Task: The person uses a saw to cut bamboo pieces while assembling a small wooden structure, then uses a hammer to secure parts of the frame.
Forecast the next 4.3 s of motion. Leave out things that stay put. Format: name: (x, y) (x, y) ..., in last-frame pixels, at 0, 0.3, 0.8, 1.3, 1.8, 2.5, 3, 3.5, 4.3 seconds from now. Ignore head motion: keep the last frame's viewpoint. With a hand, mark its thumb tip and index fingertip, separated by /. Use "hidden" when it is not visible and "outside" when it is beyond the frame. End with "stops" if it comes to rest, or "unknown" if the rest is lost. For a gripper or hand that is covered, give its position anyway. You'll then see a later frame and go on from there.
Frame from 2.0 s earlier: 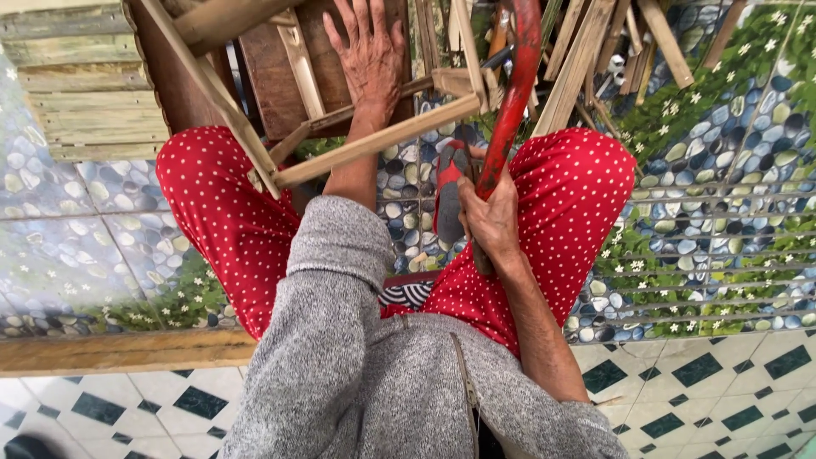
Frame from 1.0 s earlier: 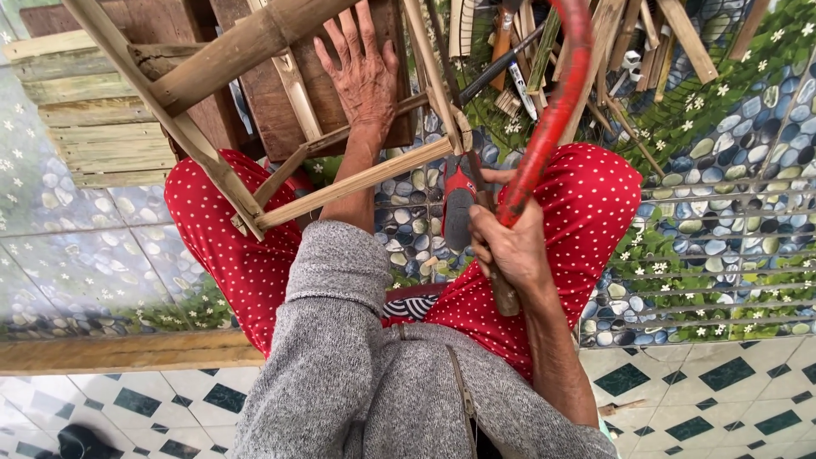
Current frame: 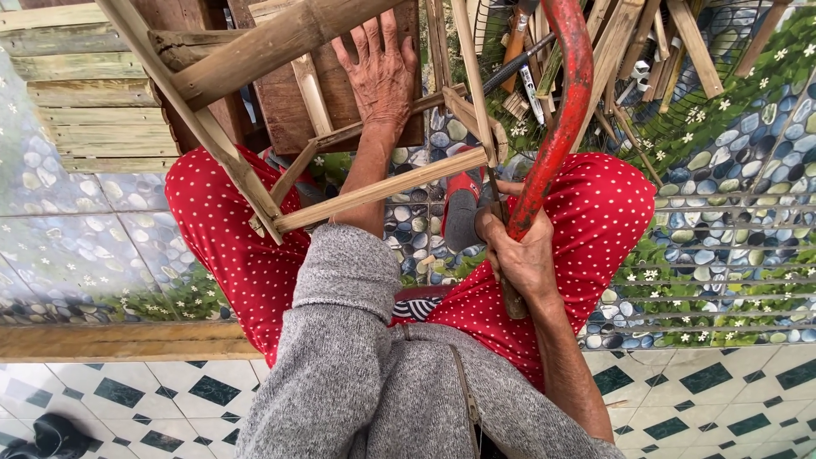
red bow saw: (573, 96) (540, 63) (553, 66) (537, 67) (517, 63) (545, 79) (545, 74) (531, 60) (515, 57)
left hand: (402, 36)/(384, 7) (401, 40)/(386, 16) (402, 42)/(393, 37) (402, 44)/(390, 22) (401, 40)/(388, 25) (400, 36)/(386, 14) (401, 38)/(391, 25) stops
right hand: (489, 216)/(496, 189) (477, 170)/(490, 142) (475, 180)/(486, 182) (468, 166)/(477, 134) (456, 162)/(483, 142) (463, 173)/(471, 160) (468, 176)/(474, 190) (462, 168)/(484, 147) (453, 157)/(494, 149)

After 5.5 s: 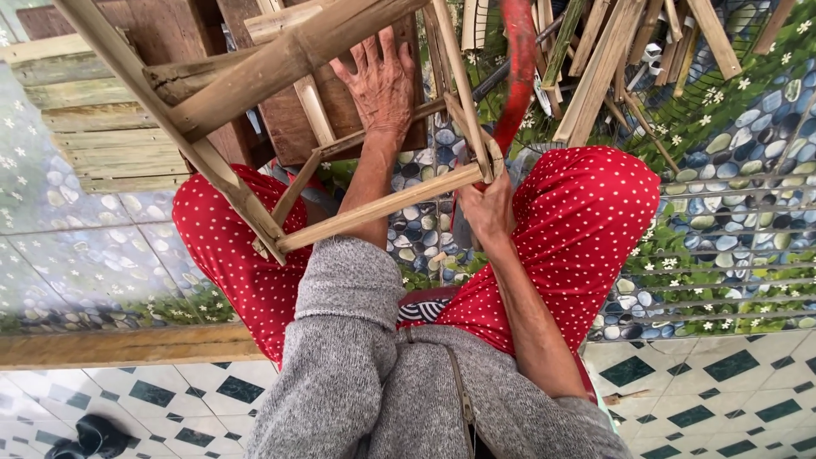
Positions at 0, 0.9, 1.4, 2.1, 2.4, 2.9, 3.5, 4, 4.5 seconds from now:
red bow saw: (522, 61) (508, 46) (518, 51) (528, 68) (518, 46) (533, 66) (529, 63) (531, 64) (514, 57)
left hand: (398, 43)/(386, 27) (397, 42)/(379, 13) (398, 42)/(386, 27) (396, 43)/(384, 24) (395, 40)/(384, 22) (396, 39)/(380, 13) (399, 46)/(388, 34) (397, 43)/(383, 20) (394, 40)/(377, 12)
right hand: (460, 168)/(487, 164) (458, 134)/(469, 105) (457, 136)/(462, 122) (461, 167)/(476, 162) (458, 135)/(478, 114) (467, 180)/(496, 142) (468, 188)/(511, 167) (464, 153)/(490, 144) (457, 137)/(468, 118)

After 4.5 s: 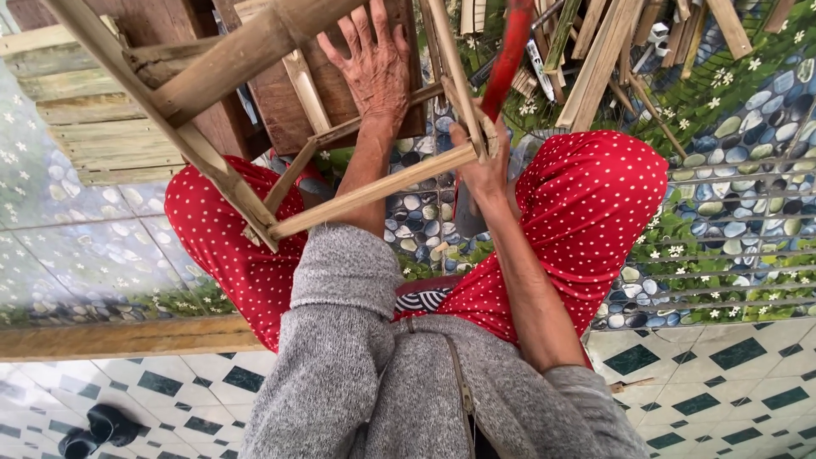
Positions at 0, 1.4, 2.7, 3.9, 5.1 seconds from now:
red bow saw: (514, 38) (519, 34) (517, 33) (532, 35) (492, 38)
left hand: (390, 24)/outside (389, 24)/outside (391, 24)/outside (391, 28)/(380, 13) (392, 28)/outside
right hand: (455, 124)/(467, 104) (458, 136)/(485, 109) (464, 115)/(463, 104) (453, 125)/(459, 116) (457, 134)/(477, 86)

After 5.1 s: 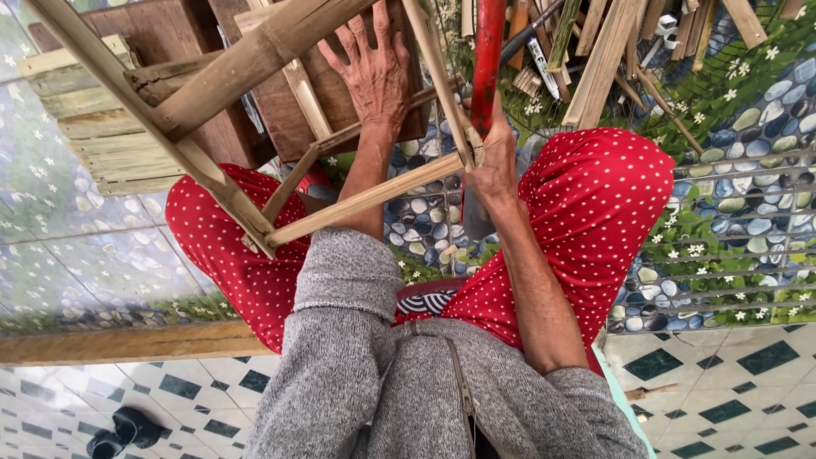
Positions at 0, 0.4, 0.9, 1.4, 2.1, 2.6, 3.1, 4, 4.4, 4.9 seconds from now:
red bow saw: (490, 38) (489, 51) (501, 55) (556, 42) (605, 5) outside (492, 9) outside outside outside
left hand: (392, 34)/outside (395, 38)/(390, 2) (428, 48)/(388, 5) (416, 45)/(396, 6) (410, 51)/(396, 9) (411, 53)/(387, 27) (418, 58)/(395, 19) (413, 46)/(388, 21) (413, 44)/(392, 8) (416, 43)/(389, 16)
right hand: (458, 136)/(476, 86) (463, 112)/(471, 90) (459, 120)/(470, 97) (483, 101)/(486, 91) (571, 28)/(545, 19) (570, 50)/outside (506, 103)/(501, 58) outside outside outside

